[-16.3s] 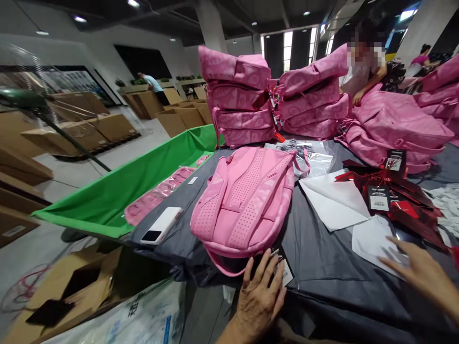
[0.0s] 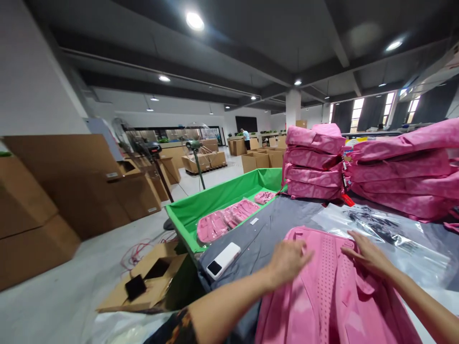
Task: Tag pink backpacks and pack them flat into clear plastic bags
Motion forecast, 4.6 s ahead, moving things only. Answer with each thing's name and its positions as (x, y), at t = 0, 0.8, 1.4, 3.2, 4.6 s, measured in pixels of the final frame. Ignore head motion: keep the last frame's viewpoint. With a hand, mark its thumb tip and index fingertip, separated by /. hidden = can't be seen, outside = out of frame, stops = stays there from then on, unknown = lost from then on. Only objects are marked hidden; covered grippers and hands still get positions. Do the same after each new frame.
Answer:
pink backpack: (330, 291) outside (337, 328) (338, 316) (333, 317)
left hand: (313, 253)/(307, 259) (308, 272)/(310, 268) (357, 298)/(340, 261) (325, 251)/(324, 240) (318, 299)/(319, 276)
right hand: (340, 248)/(343, 238) (356, 294)/(349, 280) (342, 261)/(347, 266) (318, 266)/(314, 260) outside

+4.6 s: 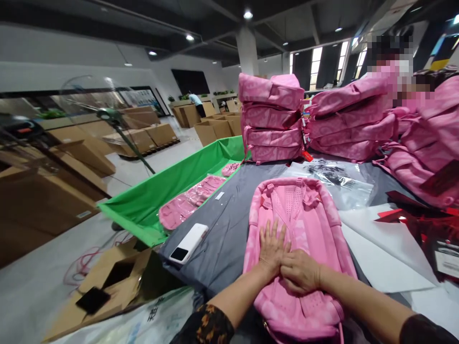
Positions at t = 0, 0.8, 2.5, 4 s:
clear plastic bag: (332, 181) (332, 181) (317, 223) (295, 186)
left hand: (286, 245)/(285, 228) (309, 246)/(303, 220) (302, 258)/(294, 269) (251, 203)/(253, 205)
right hand: (283, 288)/(285, 288) (317, 199)/(311, 197) (340, 209)/(343, 225) (335, 205)/(337, 200)

